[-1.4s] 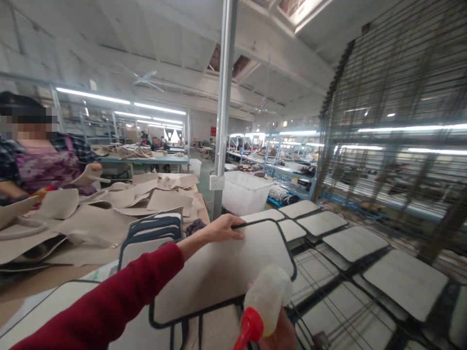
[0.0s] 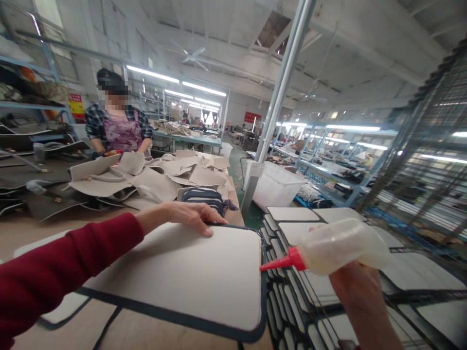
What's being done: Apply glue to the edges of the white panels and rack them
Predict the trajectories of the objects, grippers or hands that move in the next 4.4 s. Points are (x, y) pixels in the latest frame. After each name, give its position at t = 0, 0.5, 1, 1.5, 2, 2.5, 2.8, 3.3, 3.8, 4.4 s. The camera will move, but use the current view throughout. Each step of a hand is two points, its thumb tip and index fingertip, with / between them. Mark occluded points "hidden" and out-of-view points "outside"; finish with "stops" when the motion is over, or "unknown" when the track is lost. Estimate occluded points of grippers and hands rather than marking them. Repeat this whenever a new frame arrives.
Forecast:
translucent glue bottle with red nozzle: (336, 247) (342, 259) (344, 265) (348, 272) (350, 275) (349, 272) (344, 268) (334, 260) (324, 252) (314, 253)
white panel with dark border: (182, 274) (183, 275) (181, 272) (179, 268) (173, 267) (173, 266) (173, 270) (180, 270) (185, 269) (192, 269)
left hand: (213, 239)/(230, 238) (213, 238)/(231, 238) (213, 237)/(231, 236) (208, 237)/(227, 234) (206, 235)/(224, 231) (204, 228)/(220, 217) (205, 225)/(221, 215) (205, 226)/(218, 215) (204, 230)/(216, 220) (205, 231)/(216, 221)
right hand: (337, 250)/(339, 231) (357, 257)/(347, 235) (364, 260)/(347, 240) (363, 262)/(349, 242) (349, 278)/(346, 261) (350, 275)/(358, 254) (340, 270)/(354, 262) (335, 261)/(349, 259) (325, 251)/(337, 249) (315, 254)/(323, 256)

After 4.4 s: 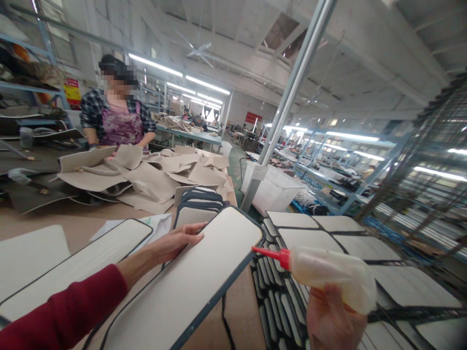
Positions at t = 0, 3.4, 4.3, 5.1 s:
translucent glue bottle with red nozzle: (327, 273) hidden (271, 296) (318, 255)
white panel with dark border: (190, 280) (217, 250) (219, 264) (222, 267)
left hand: (206, 238)/(217, 226) (221, 203)/(220, 194) (225, 228)/(231, 208) (231, 228)/(239, 208)

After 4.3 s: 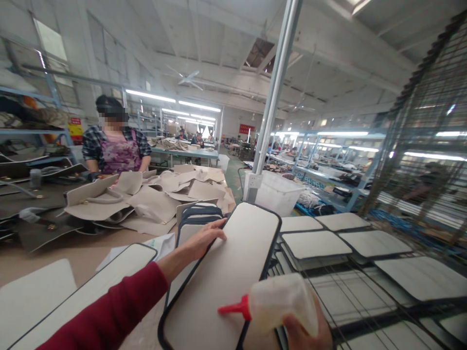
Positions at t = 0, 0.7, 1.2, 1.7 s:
translucent glue bottle with red nozzle: (277, 303) (316, 254) (298, 279) (322, 345)
white panel with dark border: (223, 277) (226, 279) (225, 283) (245, 296)
left hand: (225, 239)/(230, 220) (229, 239)/(237, 218) (233, 245)/(242, 226) (250, 254)/(256, 233)
right hand: (292, 298)/(304, 281) (318, 264)/(328, 256) (301, 284)/(320, 274) (341, 335)/(357, 321)

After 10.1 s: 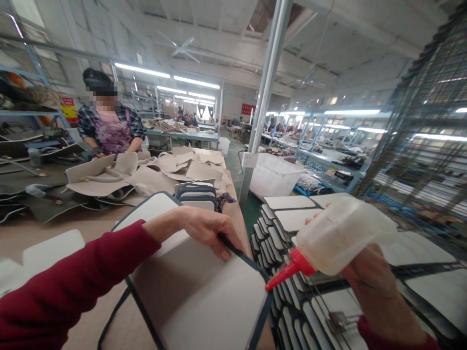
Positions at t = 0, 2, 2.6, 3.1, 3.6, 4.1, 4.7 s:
translucent glue bottle with red nozzle: (339, 236) hidden hidden (323, 249) (320, 252) (307, 247) (298, 243)
white panel with dark border: (193, 282) (169, 282) (163, 274) (161, 276) (175, 276) (185, 274) (191, 275)
left hand: (232, 268)/(249, 269) (210, 238)/(224, 241) (203, 233)/(216, 234) (203, 224)/(215, 223) (205, 224)/(214, 221) (207, 223)/(214, 220) (207, 217)/(209, 216)

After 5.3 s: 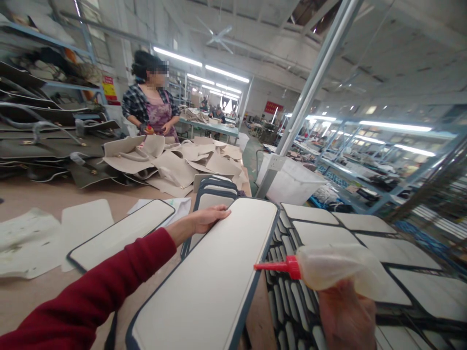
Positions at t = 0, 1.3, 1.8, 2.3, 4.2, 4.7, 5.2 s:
translucent glue bottle with red nozzle: (336, 268) hidden hidden (359, 301) (407, 299) (388, 289) (291, 256)
white panel with dark border: (212, 277) (232, 260) (232, 251) (232, 240) (253, 217) (245, 202) (259, 222)
left hand: (237, 213)/(232, 213) (243, 200)/(244, 201) (244, 195)/(244, 197) (236, 192)/(237, 190) (226, 185)/(227, 182) (217, 182)/(216, 177) (232, 213)/(237, 206)

